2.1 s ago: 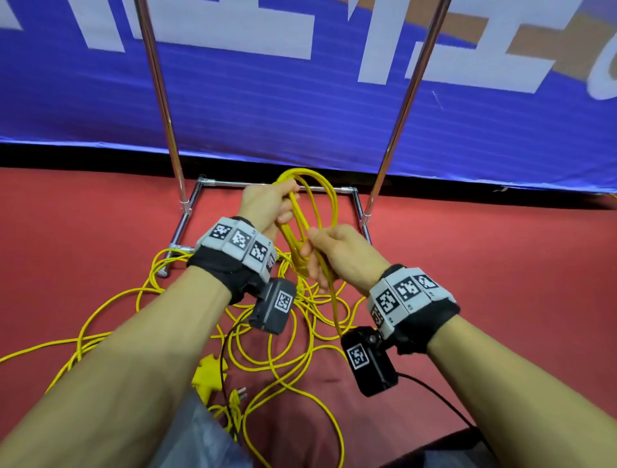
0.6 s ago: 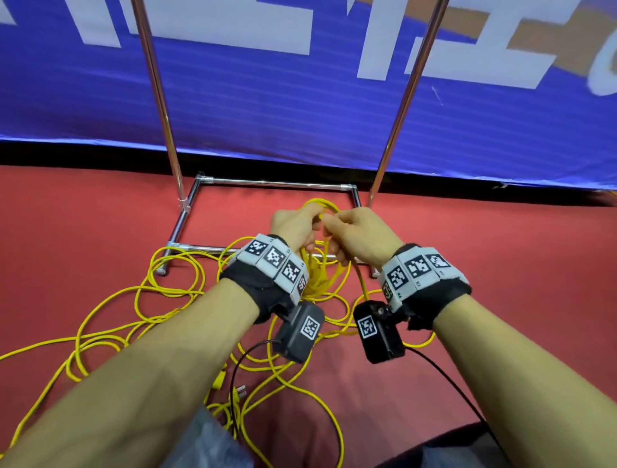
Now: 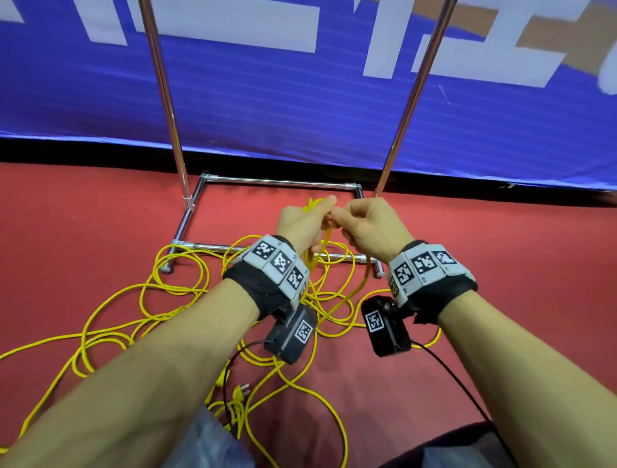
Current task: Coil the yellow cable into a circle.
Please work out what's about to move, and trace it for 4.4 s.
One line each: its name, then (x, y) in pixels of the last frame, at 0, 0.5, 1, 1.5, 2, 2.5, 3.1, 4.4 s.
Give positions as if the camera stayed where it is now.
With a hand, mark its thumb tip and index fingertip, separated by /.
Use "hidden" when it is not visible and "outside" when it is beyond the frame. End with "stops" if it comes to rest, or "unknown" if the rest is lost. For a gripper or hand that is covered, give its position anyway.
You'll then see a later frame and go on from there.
yellow extension cable: (316, 253) (303, 241) (327, 265) (307, 243) (323, 265) (307, 254) (325, 265) (289, 241)
left hand: (331, 197)/(331, 222) (309, 193)/(313, 200) (333, 207)/(332, 225) (313, 197)/(317, 203) (334, 205)/(332, 216) (314, 187)/(319, 206) (337, 202)/(338, 220) (274, 168)/(271, 175)
right hand: (331, 208)/(337, 229) (352, 228)/(355, 244) (330, 217)/(337, 236) (353, 229)/(357, 245) (329, 219)/(335, 237) (344, 225)/(346, 243) (334, 214)/(336, 237) (342, 239)/(364, 260)

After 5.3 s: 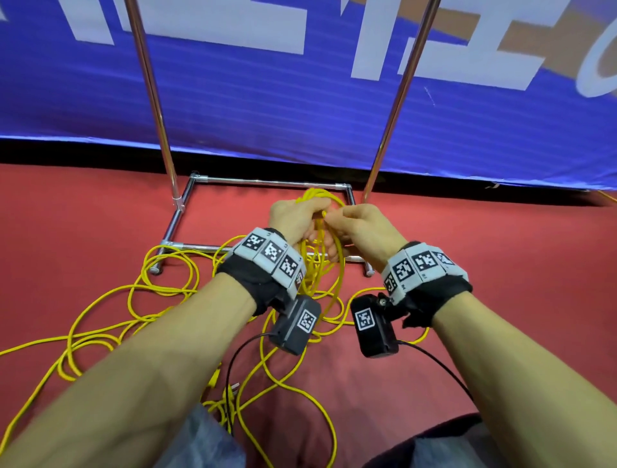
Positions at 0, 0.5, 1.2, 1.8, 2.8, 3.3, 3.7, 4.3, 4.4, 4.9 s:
yellow extension cable: (316, 253) (309, 256) (292, 234) (298, 243) (303, 249) (308, 244) (308, 254) (304, 249) (303, 249) (289, 223)
left hand: (332, 200)/(324, 216) (327, 198)/(323, 218) (284, 173)/(292, 183) (295, 180)/(299, 187) (321, 189)/(323, 206) (322, 191)/(325, 201) (320, 198)/(328, 211) (317, 190)/(321, 203) (314, 188)/(318, 201) (285, 175)/(290, 184)
right hand: (326, 218)/(327, 231) (322, 209)/(321, 231) (318, 216)/(315, 236) (325, 213)/(326, 239) (331, 214)/(327, 233) (337, 232)/(334, 246) (324, 220)/(324, 239) (324, 213)/(322, 233) (321, 211)/(317, 231) (327, 237)/(329, 250)

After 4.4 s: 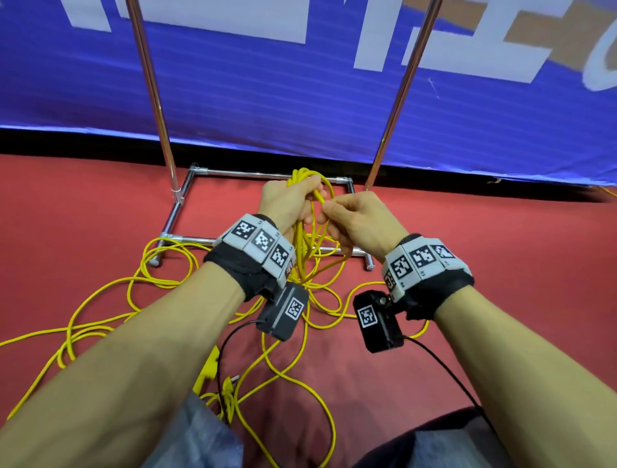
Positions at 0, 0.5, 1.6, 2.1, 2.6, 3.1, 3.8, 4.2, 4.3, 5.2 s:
yellow extension cable: (305, 241) (291, 216) (273, 209) (307, 241) (286, 221) (303, 230) (296, 236) (283, 228) (281, 230) (283, 234)
left hand: (316, 179)/(320, 193) (286, 166)/(292, 175) (271, 147)/(272, 158) (333, 167)/(325, 201) (295, 156)/(300, 174) (307, 162)/(309, 176) (312, 170)/(312, 186) (296, 161)/(301, 178) (305, 162)/(304, 185) (303, 170)/(300, 189)
right hand: (324, 203)/(319, 224) (330, 230)/(332, 243) (361, 200)/(378, 210) (326, 195)/(319, 207) (339, 208)/(333, 221) (316, 204)/(312, 224) (307, 181)/(305, 210) (320, 223)/(317, 241) (314, 201)/(311, 221) (316, 211)/(316, 227)

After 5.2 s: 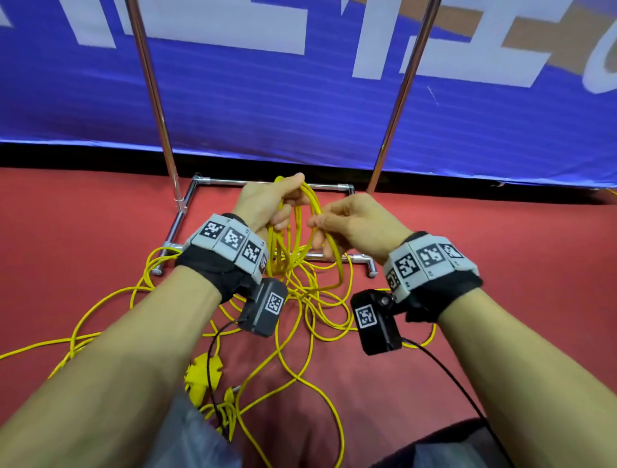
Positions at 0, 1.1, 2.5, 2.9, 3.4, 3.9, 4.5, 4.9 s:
yellow extension cable: (281, 243) (286, 231) (305, 248) (274, 226) (305, 240) (288, 241) (286, 230) (294, 244)
left hand: (300, 179)/(297, 197) (283, 171)/(287, 186) (319, 184)/(315, 202) (279, 152)/(285, 176) (310, 179)/(314, 192) (308, 180)/(306, 201) (293, 182)/(293, 190) (307, 179)/(306, 201)
right hand: (313, 220)/(314, 235) (303, 226)/(303, 243) (308, 205)/(311, 228) (349, 205)/(343, 218) (317, 204)/(317, 228) (325, 199)/(325, 224) (334, 241)/(337, 257) (311, 201)/(308, 224)

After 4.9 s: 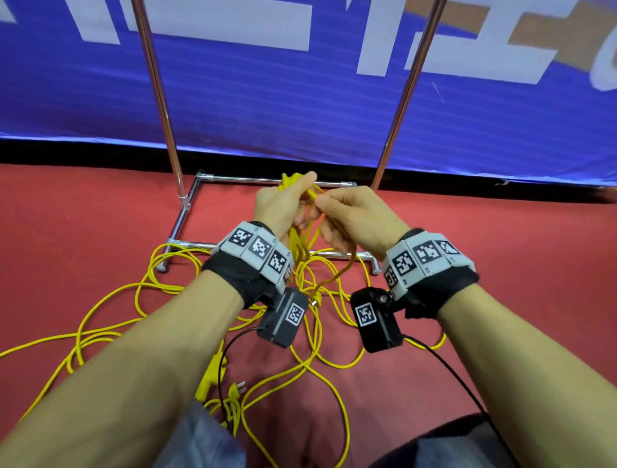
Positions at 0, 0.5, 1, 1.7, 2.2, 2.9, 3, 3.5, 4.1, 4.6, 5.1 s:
yellow extension cable: (300, 241) (289, 224) (299, 234) (279, 216) (279, 214) (315, 225) (308, 216) (292, 223) (292, 234) (293, 224) (308, 243)
left hand: (313, 176)/(312, 198) (289, 162)/(293, 179) (302, 178)/(307, 188) (262, 148)/(258, 165) (283, 151)/(277, 169) (327, 165)/(332, 181) (315, 157)/(320, 174) (298, 174)/(299, 190) (293, 167)/(298, 193) (293, 169)/(296, 179) (333, 189)/(329, 209)
right hand: (317, 198)/(314, 221) (328, 229)/(320, 246) (318, 212)/(316, 236) (343, 244)/(358, 259) (360, 160)/(345, 156) (329, 250)/(331, 250) (337, 261)/(337, 270) (381, 113)/(372, 116) (337, 211)/(332, 227) (342, 239)/(348, 262) (322, 205)/(321, 231)

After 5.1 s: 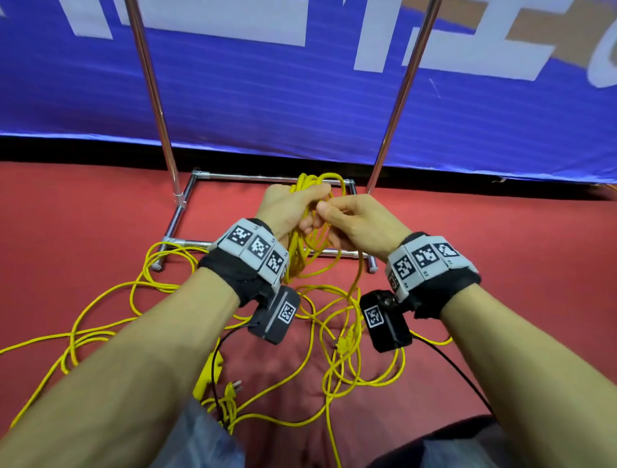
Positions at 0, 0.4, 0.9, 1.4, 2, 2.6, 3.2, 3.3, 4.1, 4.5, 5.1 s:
yellow extension cable: (304, 241) (284, 216) (313, 239) (292, 230) (295, 221) (265, 207) (312, 248) (311, 237) (301, 238) (290, 217) (295, 219)
left hand: (329, 186)/(324, 206) (296, 160)/(297, 179) (323, 190)/(316, 201) (313, 168)/(305, 188) (288, 163)/(281, 171) (274, 151)/(266, 165) (339, 183)/(326, 211) (329, 175)/(326, 196) (330, 188)/(320, 202) (305, 165)/(305, 176) (310, 170)/(305, 181)
right hand: (318, 203)/(317, 229) (340, 228)/(338, 247) (329, 223)/(328, 243) (318, 213)/(309, 229) (339, 260)/(345, 268) (384, 192)/(380, 199) (314, 201)/(316, 225) (323, 207)/(325, 238) (318, 199)/(314, 227) (340, 230)/(334, 244) (343, 241)/(340, 258)

